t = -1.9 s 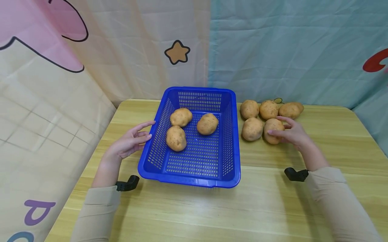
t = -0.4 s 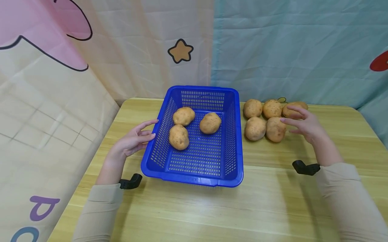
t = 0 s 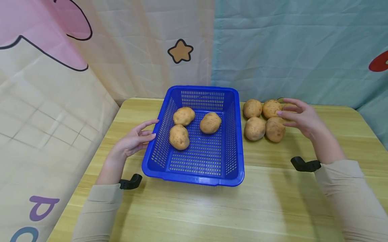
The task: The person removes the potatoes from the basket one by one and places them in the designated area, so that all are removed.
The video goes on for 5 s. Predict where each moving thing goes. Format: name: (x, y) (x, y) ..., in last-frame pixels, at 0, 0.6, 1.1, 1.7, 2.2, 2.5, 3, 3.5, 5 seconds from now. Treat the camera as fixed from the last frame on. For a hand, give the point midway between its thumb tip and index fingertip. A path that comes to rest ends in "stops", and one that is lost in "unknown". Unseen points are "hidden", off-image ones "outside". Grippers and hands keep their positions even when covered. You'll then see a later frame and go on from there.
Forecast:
round golden-brown potato: (210, 124) (210, 124) (210, 124) (210, 124) (210, 124) (210, 124) (210, 124) (207, 126) (200, 124)
right hand: (280, 105) (253, 99) (234, 97) (217, 97) (210, 104) (210, 110) (207, 116) (202, 121) (197, 118)

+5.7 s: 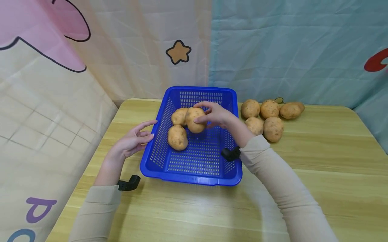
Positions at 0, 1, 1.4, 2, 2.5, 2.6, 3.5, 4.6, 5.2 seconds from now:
round golden-brown potato: (196, 120) (204, 117) (209, 115) (219, 113) (228, 113) (230, 113) (250, 115) (276, 117) (291, 119)
right hand: (193, 114) (201, 111) (207, 107) (217, 106) (227, 105) (229, 105) (250, 107) (279, 108) (295, 111)

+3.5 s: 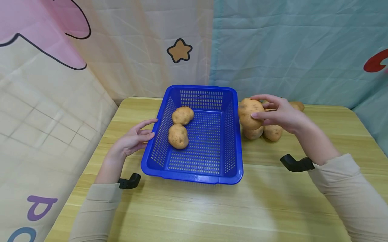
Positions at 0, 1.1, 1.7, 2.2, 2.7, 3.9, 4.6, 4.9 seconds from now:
round golden-brown potato: (251, 114) (277, 116) (291, 119) (299, 123) (301, 127) (298, 136) (298, 132) (298, 131)
right hand: (251, 106) (279, 107) (295, 111) (304, 116) (307, 120) (302, 130) (301, 126) (301, 124)

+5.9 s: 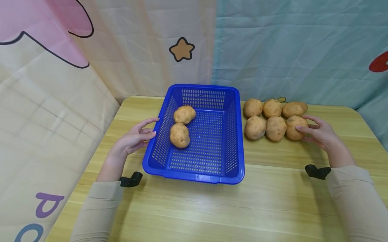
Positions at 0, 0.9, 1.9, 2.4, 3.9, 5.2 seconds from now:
right hand: (298, 120) (304, 109) (263, 97) (242, 98) (185, 116) (176, 131)

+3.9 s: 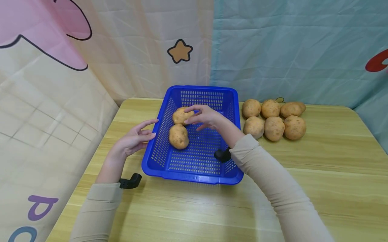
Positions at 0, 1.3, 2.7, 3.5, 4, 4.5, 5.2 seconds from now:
plump yellow potato: (179, 136) (179, 137) (177, 135) (176, 128) (186, 125) (201, 125) (224, 125)
right hand: (183, 117) (175, 132) (173, 129) (172, 123) (185, 117) (200, 118) (225, 119)

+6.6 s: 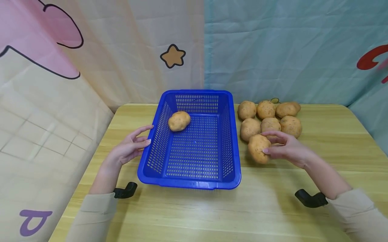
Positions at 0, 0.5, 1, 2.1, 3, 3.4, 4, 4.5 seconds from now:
right hand: (263, 143) (261, 148) (259, 149) (263, 142) (243, 108) (225, 101) (198, 104) (186, 110)

